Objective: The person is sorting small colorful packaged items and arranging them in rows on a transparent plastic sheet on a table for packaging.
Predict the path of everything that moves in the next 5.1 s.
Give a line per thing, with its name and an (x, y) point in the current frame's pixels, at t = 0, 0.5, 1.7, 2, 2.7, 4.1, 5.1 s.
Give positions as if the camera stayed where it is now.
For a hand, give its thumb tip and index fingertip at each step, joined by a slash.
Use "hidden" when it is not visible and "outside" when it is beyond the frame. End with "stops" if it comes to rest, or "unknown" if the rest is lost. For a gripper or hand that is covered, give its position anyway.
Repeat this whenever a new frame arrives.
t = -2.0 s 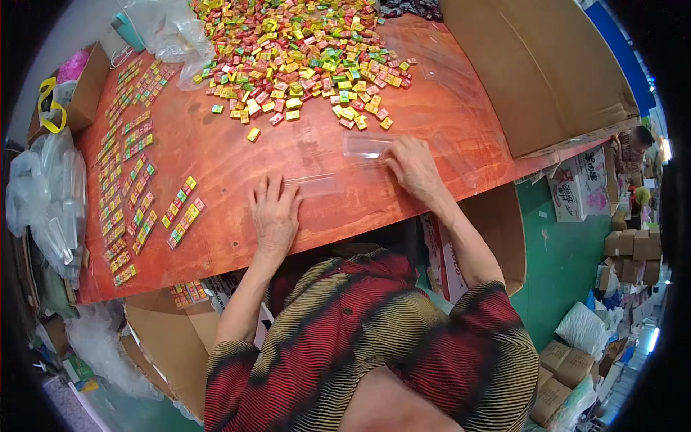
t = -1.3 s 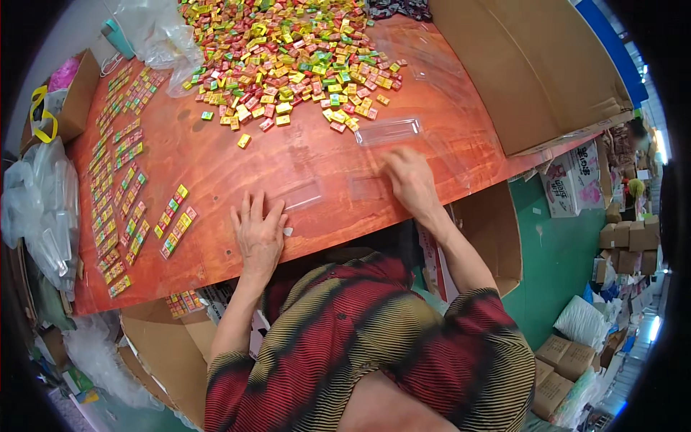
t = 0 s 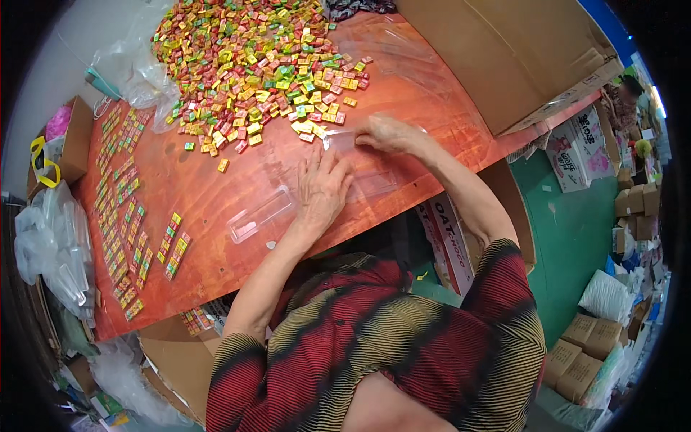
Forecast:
clear plastic tray: (354, 139) (358, 142) (359, 158) (352, 156) (350, 153) (348, 158) (348, 158)
clear plastic tray: hidden hidden (421, 138) (410, 142) (409, 146) (428, 141) (425, 126)
left hand: (350, 179)/(348, 161) (359, 184)/(353, 159) (369, 177)/(362, 155) (372, 180)/(365, 166) (366, 175)/(364, 161) (359, 196)/(349, 169) (293, 224)/(275, 201)
right hand: (359, 148)/(362, 146) (361, 134)/(369, 132) (420, 154)/(421, 145) (420, 161)/(419, 150) (422, 163)/(420, 156) (438, 159)/(440, 155) (414, 124)/(412, 111)

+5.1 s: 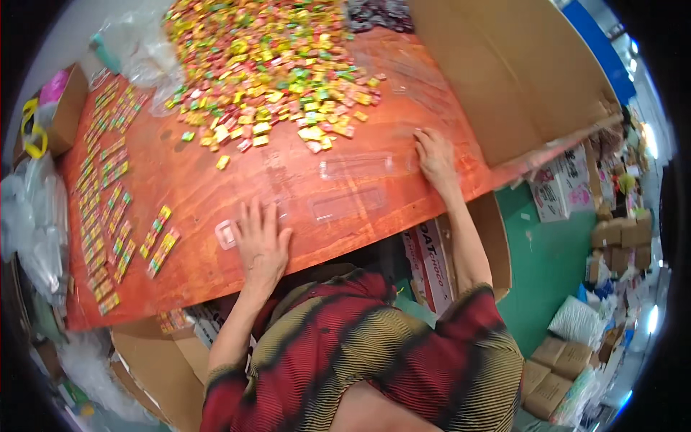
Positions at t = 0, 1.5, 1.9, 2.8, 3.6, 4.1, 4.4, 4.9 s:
clear plastic tray: (434, 151) (431, 166) stops
left hand: (290, 231)/(274, 205) (230, 154)/(225, 139) (241, 188)/(232, 168) (233, 177)/(235, 159) (261, 180)/(258, 161) (270, 170)/(267, 150) (270, 171)/(269, 154) (257, 180)/(254, 164)
right hand: (419, 147)/(419, 133) (246, 165)/(245, 159) (285, 159)/(276, 152) (285, 155)/(281, 148) (301, 167)/(299, 155) (284, 157)/(283, 148) (293, 153)/(295, 143) (289, 170)/(288, 161)

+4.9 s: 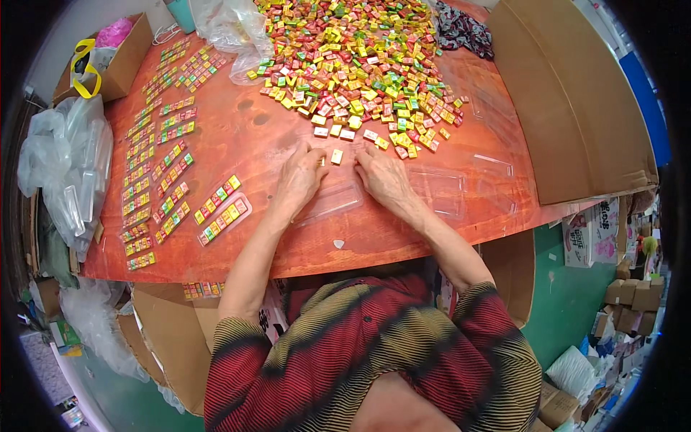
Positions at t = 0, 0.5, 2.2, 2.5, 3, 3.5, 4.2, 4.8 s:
small red packet: (356, 162) (324, 163) hidden hidden hidden hidden hidden hidden
small yellow packet: hidden hidden hidden hidden (373, 157) (372, 159) (372, 159) (358, 160)
left hand: (327, 171)/(327, 155) (326, 176)/(319, 152) (341, 173)/(343, 154) (339, 175)/(338, 157) (343, 174)/(343, 157) (344, 171)/(346, 152) (344, 172)/(345, 150) (336, 176)/(342, 146)
right hand: (361, 168)/(362, 159) (347, 150)/(346, 143) (364, 170)/(360, 158) (362, 166)/(367, 155) (381, 161)/(381, 155) (388, 162)/(390, 155) (391, 167)/(388, 160) (377, 175)/(371, 156)

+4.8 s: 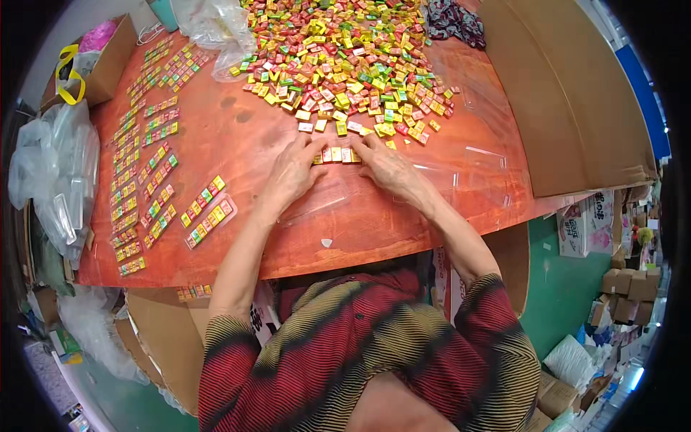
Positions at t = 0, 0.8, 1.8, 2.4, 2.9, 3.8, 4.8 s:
clear plastic tray: (316, 200) (316, 200) (296, 209) (240, 243) (226, 246) (178, 252) (171, 253)
clear tray filled with colorful packets: (203, 201) (203, 201) (203, 201) (203, 201) (208, 206) (219, 163) (209, 86)
clear tray filled with colorful packets: (209, 222) (209, 222) (209, 222) (209, 222) (206, 232) (169, 236) (163, 238)
left hand: (323, 171)/(328, 140) (330, 170)/(335, 139) (310, 232)/(293, 203) (276, 243)/(242, 223) (242, 248)/(223, 224) (187, 256)/(174, 236) (266, 220)/(251, 195)
right hand: (366, 169)/(359, 150) (357, 168)/(345, 141) (330, 226)/(325, 195) (280, 243)/(261, 222) (233, 218)/(219, 199) (245, 166)/(237, 162) (221, 89)/(217, 88)

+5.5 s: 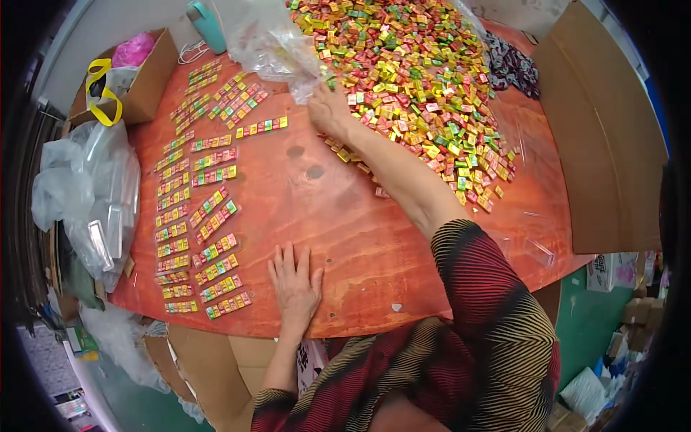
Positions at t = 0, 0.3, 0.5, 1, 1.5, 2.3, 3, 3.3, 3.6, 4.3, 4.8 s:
clear plastic tray: hidden hidden hidden hidden (468, 263) (412, 273) (373, 256) (379, 255) (381, 246) (386, 255) (380, 263)
clear plastic tray: hidden hidden hidden hidden (545, 251) (516, 243) (519, 237) (511, 241) (511, 249) stops
right hand: (312, 109)/(314, 103) (289, 131)/(289, 129) (289, 123)/(289, 120) (396, 177)/(381, 165) (513, 262)/(514, 250) (494, 246)/(495, 236) (508, 237)/(510, 225) (515, 227)/(518, 219) (468, 222)/(465, 209) (448, 203)/(445, 192) (404, 193)/(405, 190)

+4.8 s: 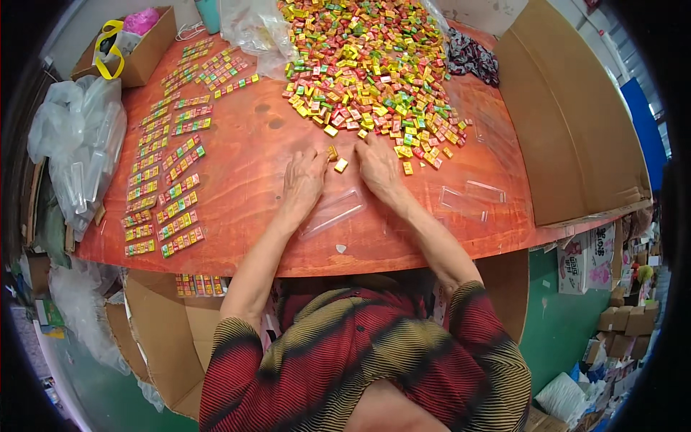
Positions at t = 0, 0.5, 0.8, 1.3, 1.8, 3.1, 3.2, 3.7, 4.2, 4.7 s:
small red packet: hidden (318, 173) (312, 172) (312, 168) (308, 159) hidden hidden hidden hidden hidden
small red packet: hidden hidden hidden hidden hidden (354, 138) (354, 138) (354, 138) (355, 164) (355, 167)
left hand: (328, 166)/(331, 157) (321, 179)/(316, 174) (314, 180)/(305, 171) (313, 177)/(308, 171) (312, 169)/(307, 147) (345, 181)/(342, 165) (347, 178)/(342, 164) (338, 177)/(336, 154) (356, 175)/(352, 158) (355, 179)/(355, 162)
right hand: (360, 153)/(361, 151) (338, 129)/(344, 123) (328, 167)/(324, 153) (341, 154)/(343, 146) (323, 149)/(328, 144) (369, 160)/(372, 154) (362, 148)/(365, 141) (370, 158)/(370, 147) (372, 171)/(375, 162) (386, 173)/(394, 165)

